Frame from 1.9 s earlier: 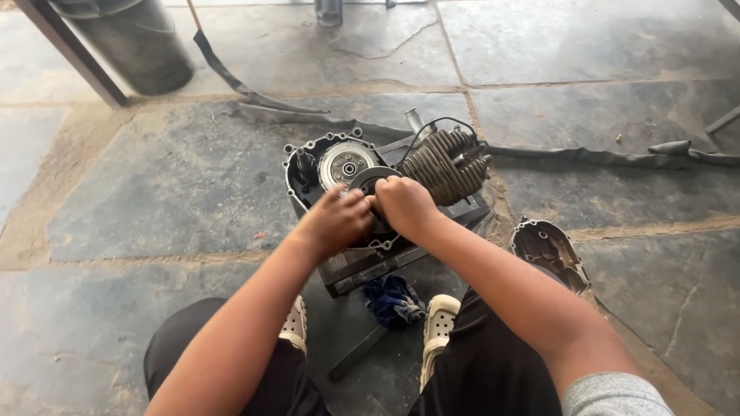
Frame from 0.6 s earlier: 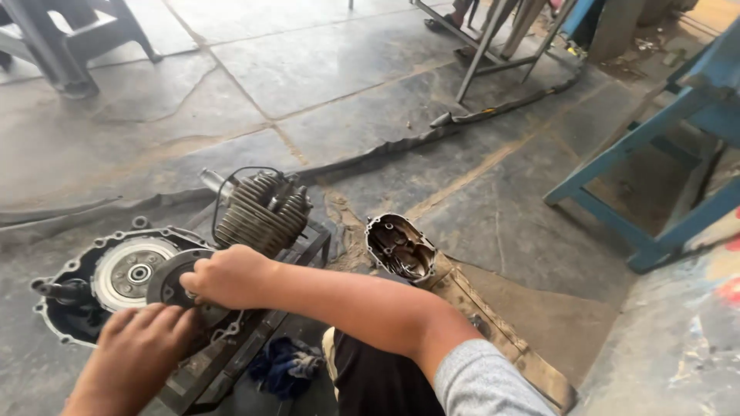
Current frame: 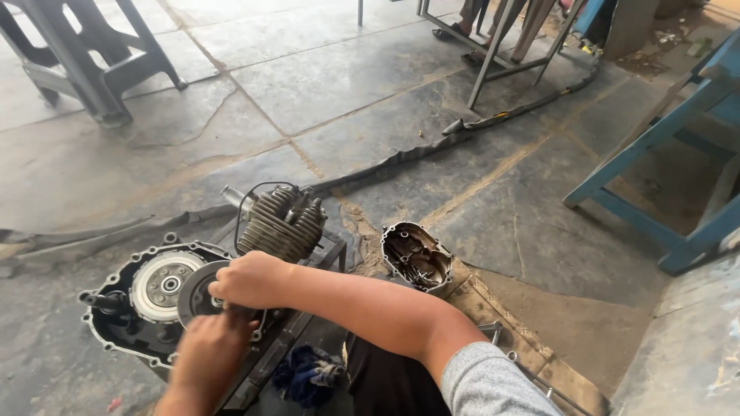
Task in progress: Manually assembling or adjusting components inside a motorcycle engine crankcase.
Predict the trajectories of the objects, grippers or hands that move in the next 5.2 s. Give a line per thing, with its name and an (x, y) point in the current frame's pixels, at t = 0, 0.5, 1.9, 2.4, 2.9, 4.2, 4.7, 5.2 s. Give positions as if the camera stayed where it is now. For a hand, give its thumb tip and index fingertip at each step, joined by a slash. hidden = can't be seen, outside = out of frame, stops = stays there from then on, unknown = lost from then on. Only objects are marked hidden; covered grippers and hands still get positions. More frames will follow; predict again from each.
left hand: (244, 332)/(237, 325) (226, 332)/(230, 325) (242, 336)/(249, 329) (221, 343)/(222, 328) (249, 327)/(246, 310) (175, 333)/(198, 305) (244, 348)/(237, 311) (210, 328)/(209, 311)
right hand: (226, 300)/(229, 294) (225, 301)/(226, 294) (227, 304)/(224, 293) (228, 296)/(225, 292) (229, 297)/(226, 295) (224, 304)/(229, 297) (228, 297)/(225, 296) (244, 306)/(216, 294)

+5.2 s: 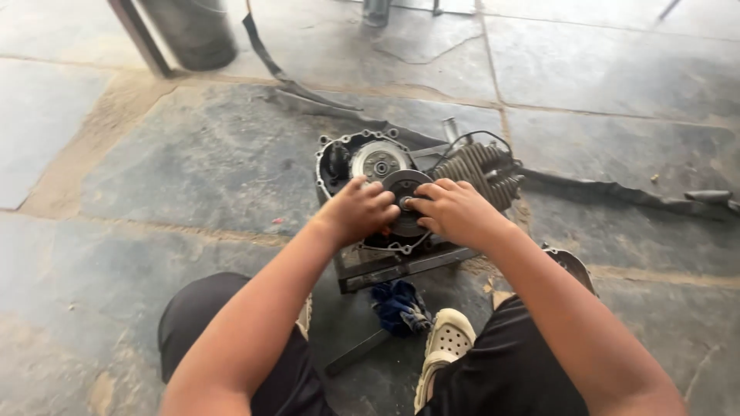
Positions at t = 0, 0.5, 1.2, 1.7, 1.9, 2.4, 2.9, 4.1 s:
left hand: (384, 223)/(391, 210) (409, 234)/(408, 229) (372, 140)/(348, 127) (351, 143)/(332, 123) (349, 140)/(328, 120) (344, 142)/(324, 125) (346, 145)/(326, 130) (329, 138)/(307, 122)
right hand: (422, 224)/(408, 201) (417, 205)/(420, 200) (412, 201)/(413, 184) (397, 203)/(404, 197) (400, 203)/(411, 195) (405, 205)/(419, 196) stops

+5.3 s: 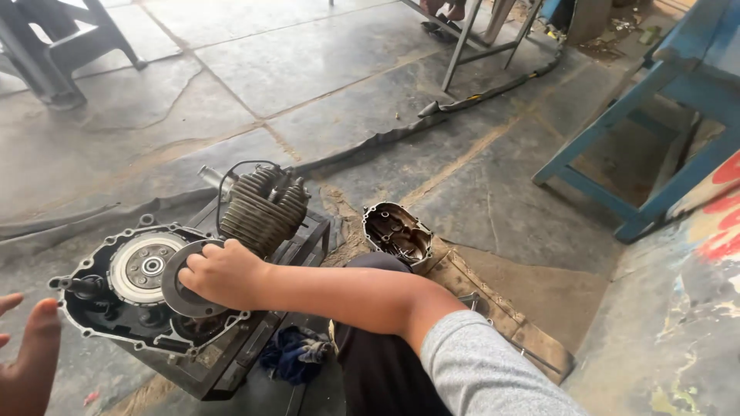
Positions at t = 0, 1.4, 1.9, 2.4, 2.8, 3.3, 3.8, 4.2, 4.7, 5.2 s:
dark round metal rotor: (203, 278) (205, 287) (191, 284) (198, 283) (203, 280) (207, 286) (200, 288) (201, 292) (200, 290) (185, 280)
left hand: (50, 323)/(25, 318) (192, 333)/(189, 307) (208, 320)/(200, 319) (228, 321)/(176, 295) (236, 312)/(179, 274) (225, 330)/(180, 272) (217, 332)/(178, 274) (157, 315)/(114, 293) (228, 331)/(181, 275) (163, 313)/(112, 283)
right hand: (204, 283)/(196, 279) (208, 288)/(201, 283) (199, 290)/(192, 287) (197, 294)/(202, 277) (206, 290)/(205, 279) (207, 294)/(193, 284) (203, 299)/(202, 289) (207, 303)/(206, 285) (200, 303)/(198, 284) (185, 291)/(182, 274)

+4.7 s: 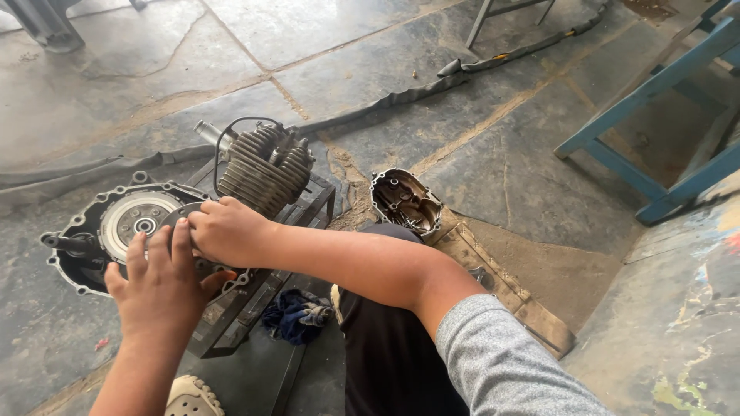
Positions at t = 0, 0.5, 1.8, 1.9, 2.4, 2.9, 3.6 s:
dark round metal rotor: (200, 240) (184, 229) (208, 235) (204, 234) (211, 238) (190, 243) (183, 248)
left hand: (228, 283)/(180, 223) (160, 262)/(106, 227) (210, 275)/(175, 225) (213, 274)/(180, 222) (226, 285)/(162, 223) (146, 271)/(132, 280) (190, 282)/(174, 296)
right hand: (200, 253)/(198, 234) (184, 241)/(181, 223) (201, 247)/(201, 236) (204, 243)/(201, 232) (198, 253)/(203, 237) (181, 245)/(167, 240) (195, 260)/(193, 239)

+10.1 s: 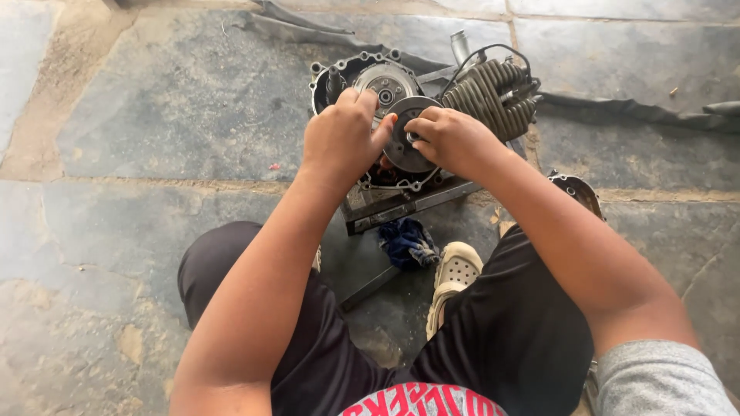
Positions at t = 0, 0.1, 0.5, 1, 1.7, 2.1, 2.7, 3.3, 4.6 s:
left hand: (392, 119)/(370, 110) (393, 122)/(371, 111) (394, 123)/(371, 112) (401, 126)/(378, 115) (404, 127)/(382, 114) (398, 128)/(379, 111) (383, 127)/(366, 115) (381, 130)/(365, 139) (388, 131)/(361, 131)
right hand: (418, 148)/(408, 134) (412, 147)/(411, 130) (405, 147)/(425, 124) (409, 148)/(428, 134) (407, 148)/(410, 132) (402, 143)/(423, 132) (398, 140)/(425, 140) (401, 148)/(422, 138) (406, 147)/(408, 131)

